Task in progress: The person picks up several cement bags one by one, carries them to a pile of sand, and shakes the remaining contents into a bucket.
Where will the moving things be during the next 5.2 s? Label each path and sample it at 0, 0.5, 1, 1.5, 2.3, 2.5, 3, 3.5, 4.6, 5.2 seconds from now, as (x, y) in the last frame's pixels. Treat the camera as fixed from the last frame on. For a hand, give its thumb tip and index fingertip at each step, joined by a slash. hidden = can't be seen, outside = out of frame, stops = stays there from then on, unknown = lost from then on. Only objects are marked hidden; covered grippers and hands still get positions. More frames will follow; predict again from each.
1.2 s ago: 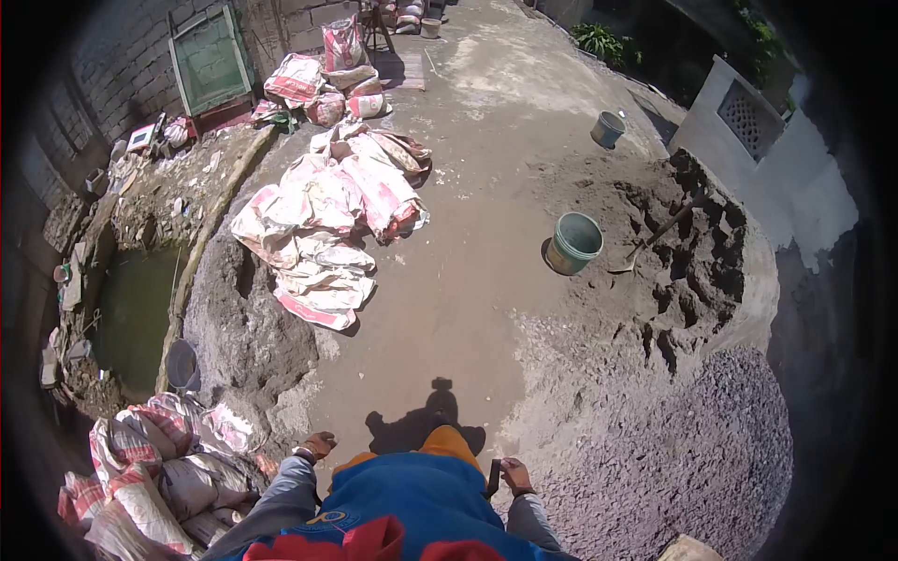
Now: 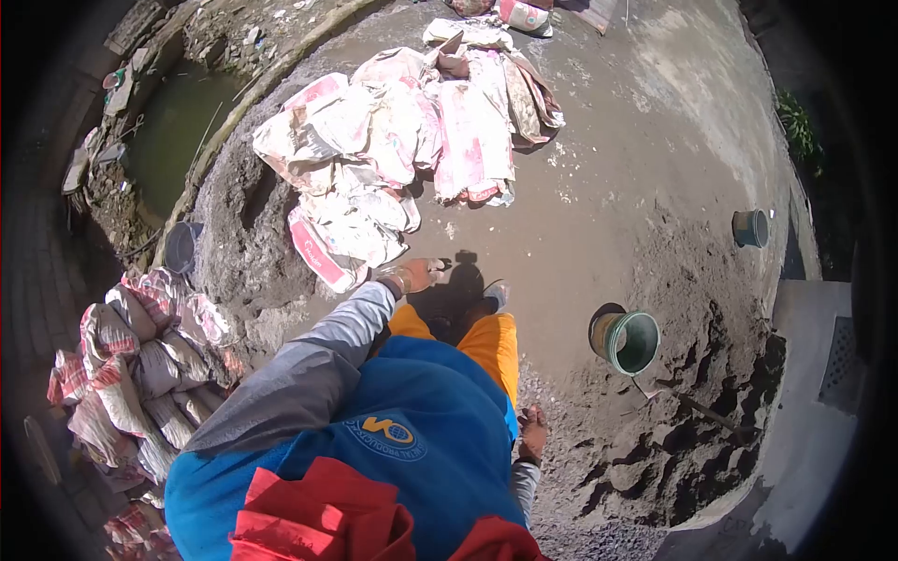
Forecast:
white and red woven cement bag: (470, 143) (470, 143) (470, 143) (473, 149) (479, 102) (455, 34) outside (512, 133) (614, 276) (641, 304)
left hand: (439, 273)/(438, 263) (389, 247)/(382, 246) (470, 110)/(460, 108) (468, 104)/(457, 94) (464, 50)/(463, 54) outside outside (446, 81)/(453, 76) (606, 252)/(604, 251) (690, 264)/(692, 267)
right hand: (533, 405)/(531, 403) (586, 263)/(583, 264) (591, 252)/(588, 257) (523, 296)/(525, 299) (532, 234)/(532, 241) (553, 207)/(551, 215) (585, 189)/(588, 187) (577, 151)/(568, 153) (605, 277)/(614, 276) (630, 378)/(651, 373)

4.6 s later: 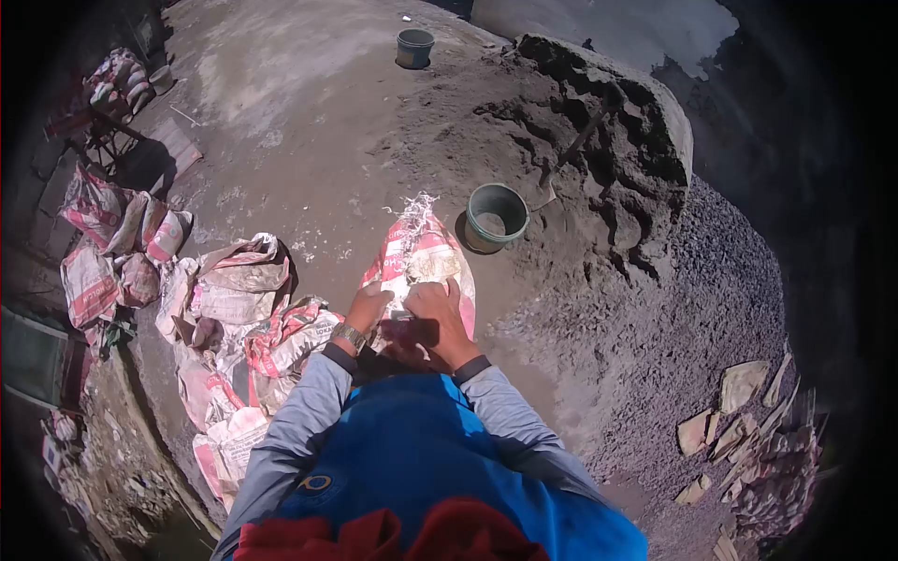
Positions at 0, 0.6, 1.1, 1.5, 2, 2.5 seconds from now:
white and red woven cement bag: (420, 264) (471, 223) (483, 159) (492, 136) (497, 126) (515, 109)
left hand: (390, 290)/(390, 286) (416, 200)/(421, 193) (457, 137)/(463, 134) (455, 120)/(453, 119) (461, 110)/(467, 108) (508, 67)/(514, 63)
right hand: (411, 315)/(411, 304) (518, 290)/(518, 264) (518, 190)/(520, 171) (485, 134)/(488, 133) (554, 115)/(557, 113) (573, 119)/(576, 119)

